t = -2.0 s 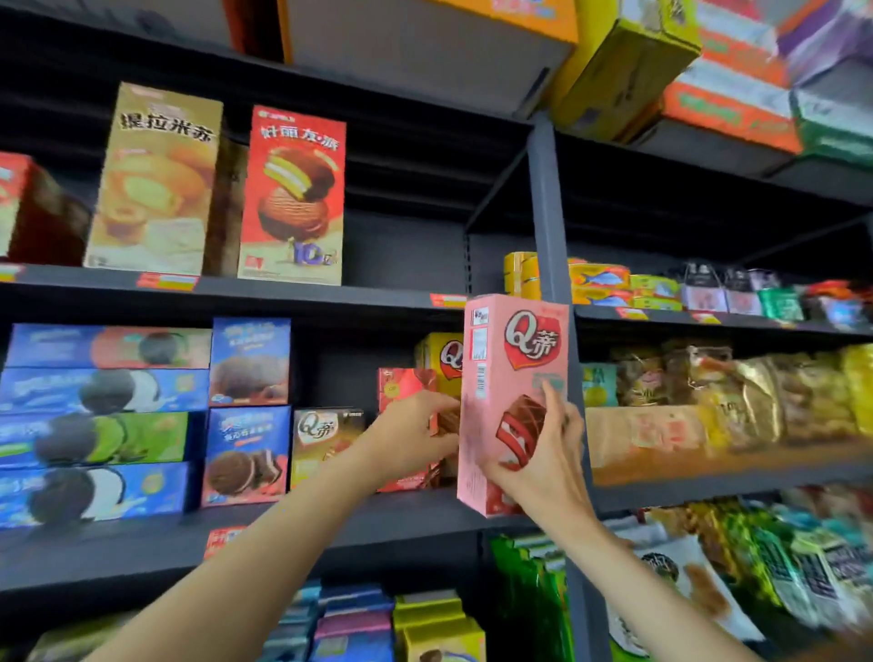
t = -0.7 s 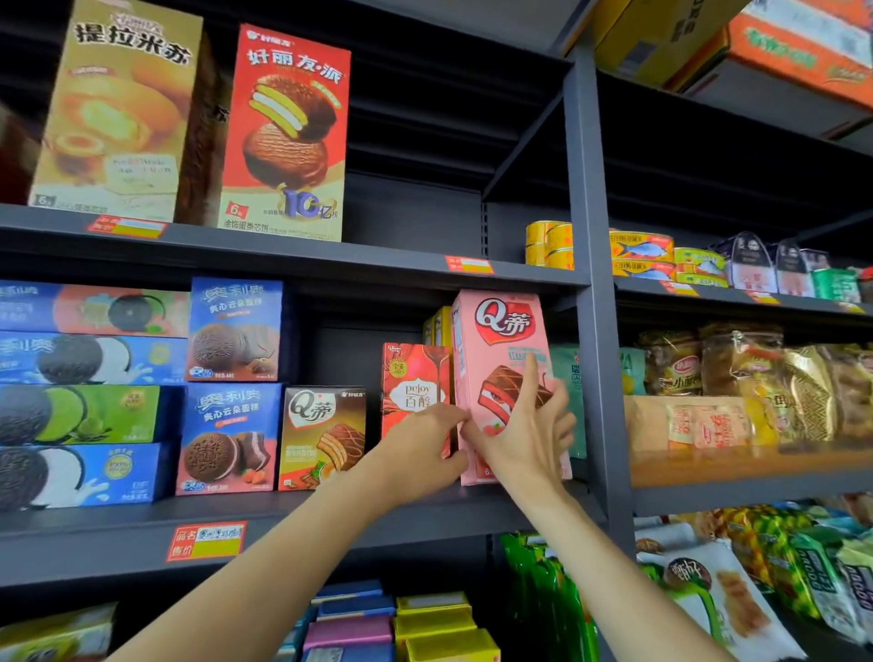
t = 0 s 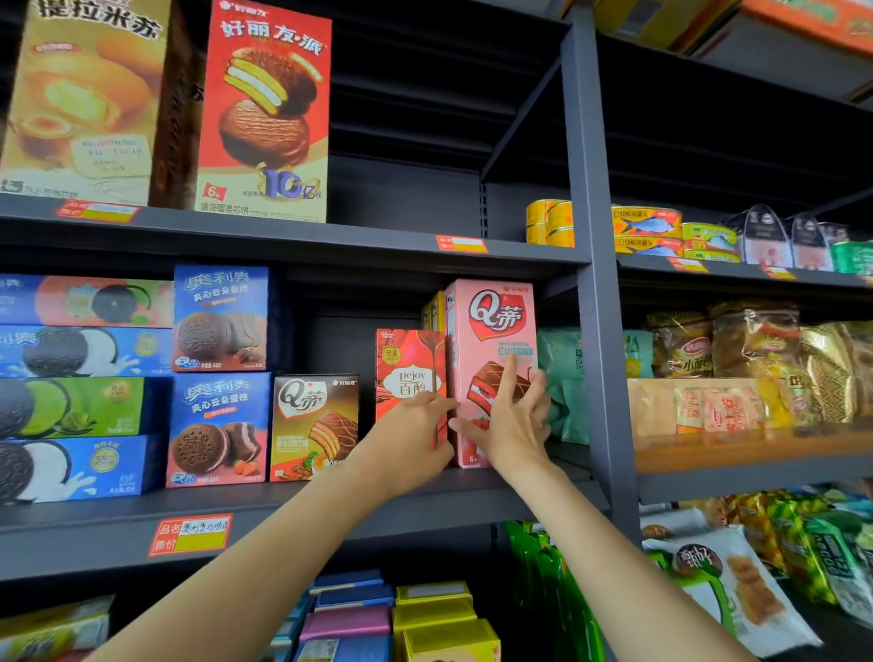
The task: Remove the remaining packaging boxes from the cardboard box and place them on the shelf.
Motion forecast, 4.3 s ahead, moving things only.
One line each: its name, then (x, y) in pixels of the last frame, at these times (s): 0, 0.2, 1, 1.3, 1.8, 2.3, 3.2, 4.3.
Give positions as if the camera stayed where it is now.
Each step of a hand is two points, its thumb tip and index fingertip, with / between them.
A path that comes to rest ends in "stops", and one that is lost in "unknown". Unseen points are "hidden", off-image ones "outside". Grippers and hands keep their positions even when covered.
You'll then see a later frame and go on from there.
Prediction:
pink Q cake box: (494, 371) (494, 371) hidden hidden hidden hidden hidden (479, 356)
left hand: (445, 432)/(463, 387) (439, 438)/(454, 395) outside unknown
right hand: (450, 415)/(515, 353) (470, 421)/(504, 363) outside unknown

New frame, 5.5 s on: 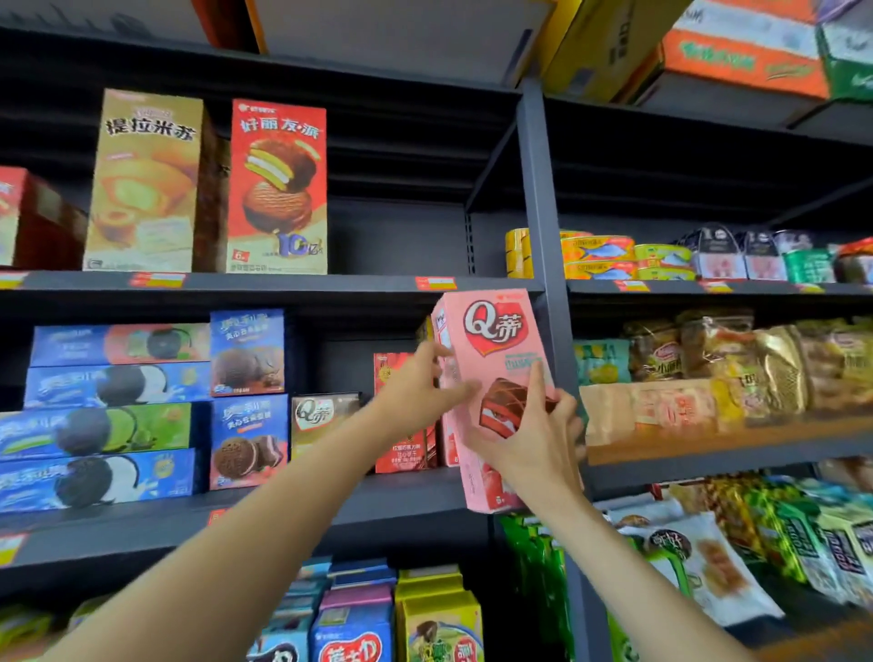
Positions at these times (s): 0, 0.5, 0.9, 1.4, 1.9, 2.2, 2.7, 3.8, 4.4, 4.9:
pink Q cake box: (498, 399) (504, 388) (494, 383) stops
left hand: (478, 378)/(452, 352) (476, 391)/(458, 346) (456, 409)/(450, 368) (425, 409)/(430, 386) outside unknown
right hand: (460, 422)/(542, 354) (460, 401)/(539, 353) (447, 407)/(525, 358) (438, 407)/(481, 367) outside unknown

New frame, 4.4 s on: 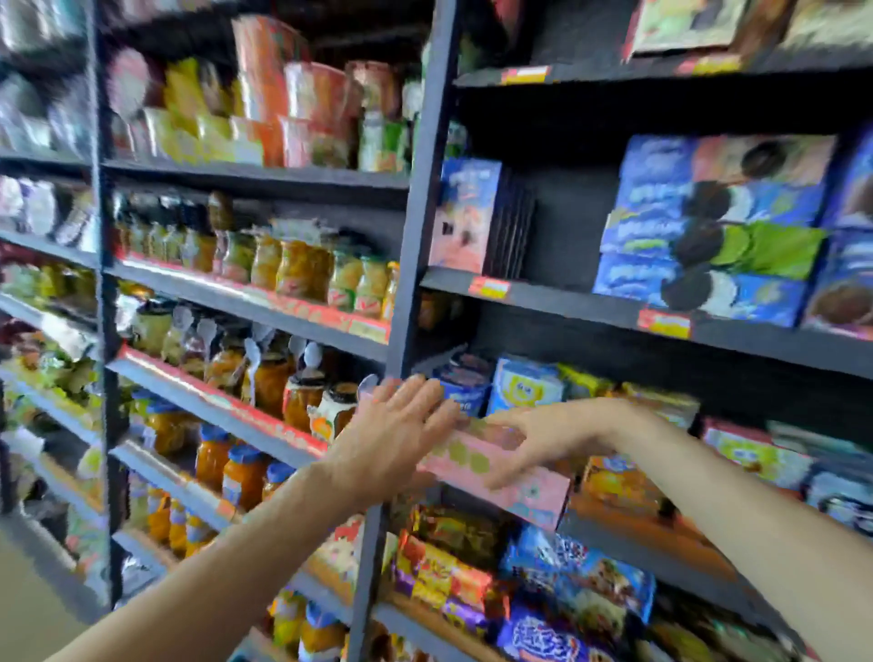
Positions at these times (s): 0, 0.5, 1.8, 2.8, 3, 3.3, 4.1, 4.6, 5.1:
long pink and green Oreo box: (488, 471) (581, 304) (690, 213) (732, 183) (733, 185) (715, 176) stops
left hand: (420, 504)/(445, 424) (512, 319)/(527, 250) (655, 234)/(686, 262) (626, 212)/(629, 175) (627, 225)/(630, 178) (628, 220)/(626, 176) outside outside outside
right hand: (478, 484)/(479, 456) (616, 347)/(611, 259) (836, 69)/(793, 101) (766, 198)/(776, 143) (780, 196)/(776, 148) (770, 174)/(758, 158) outside outside outside

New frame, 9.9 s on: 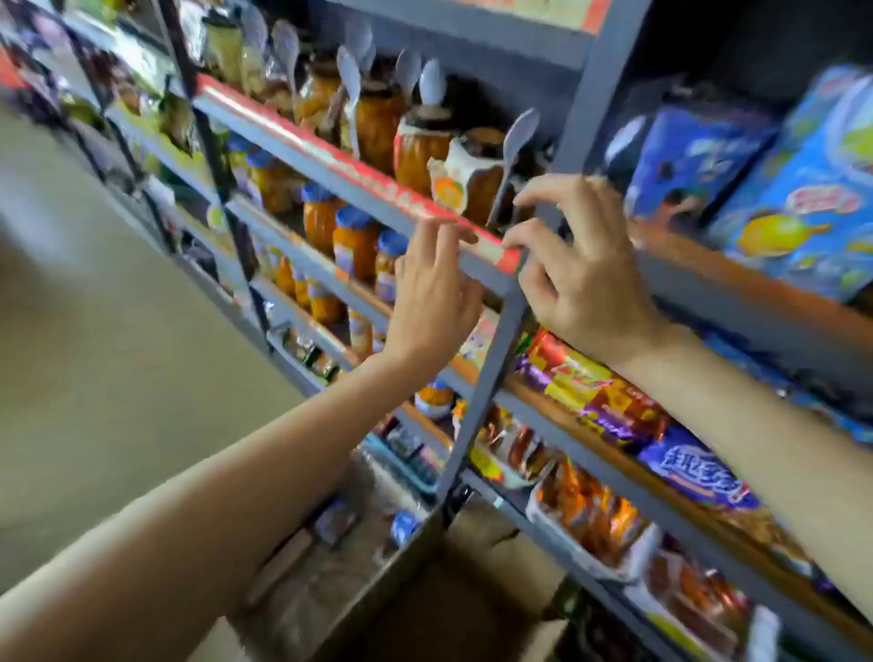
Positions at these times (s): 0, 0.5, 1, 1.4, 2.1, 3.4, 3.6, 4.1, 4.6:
long pink and green Oreo box: (280, 566) (280, 566) (292, 568) (324, 547) (536, 169) hidden hidden hidden hidden
left hand: (462, 274)/(471, 237) (234, 566)/(235, 554) (267, 590)/(264, 569) (303, 552)/(310, 521) (425, 154)/(447, 149) unknown
right hand: (537, 241)/(514, 235) (300, 557)/(301, 563) (272, 579)/(270, 563) (309, 560)/(319, 535) (648, 126)/(633, 141) unknown

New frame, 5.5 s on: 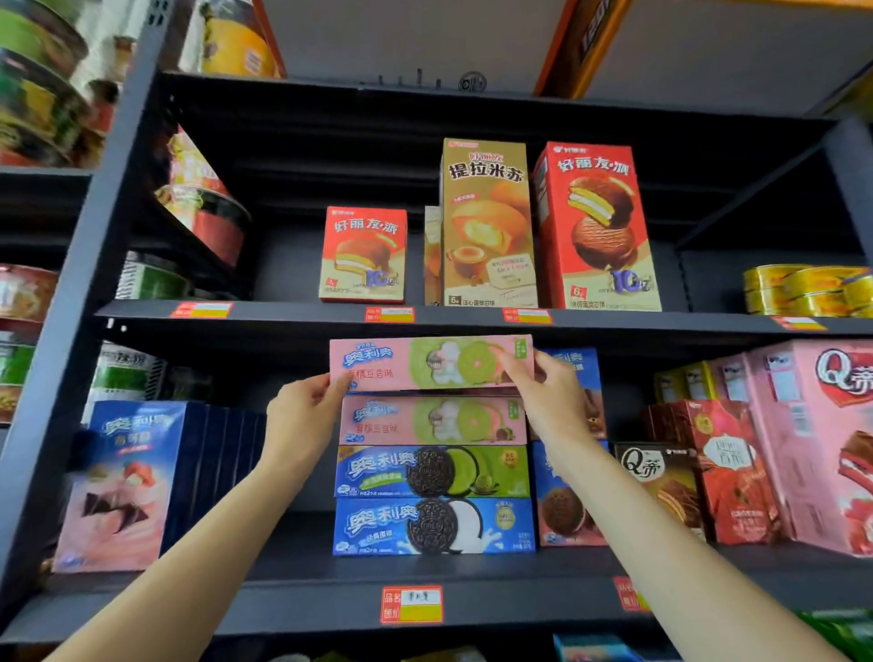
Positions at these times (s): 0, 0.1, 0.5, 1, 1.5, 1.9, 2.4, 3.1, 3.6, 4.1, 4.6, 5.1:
left hand: (343, 369)/(351, 380) (346, 371)/(351, 385) (350, 369)/(352, 387) (351, 374)/(352, 387) (356, 378)/(347, 372) (284, 454)/(291, 432) unknown
right hand: (492, 341)/(491, 358) (493, 347)/(493, 369) (503, 359)/(507, 386) (512, 363)/(516, 373) (511, 364)/(525, 351) (441, 422)/(440, 398) unknown

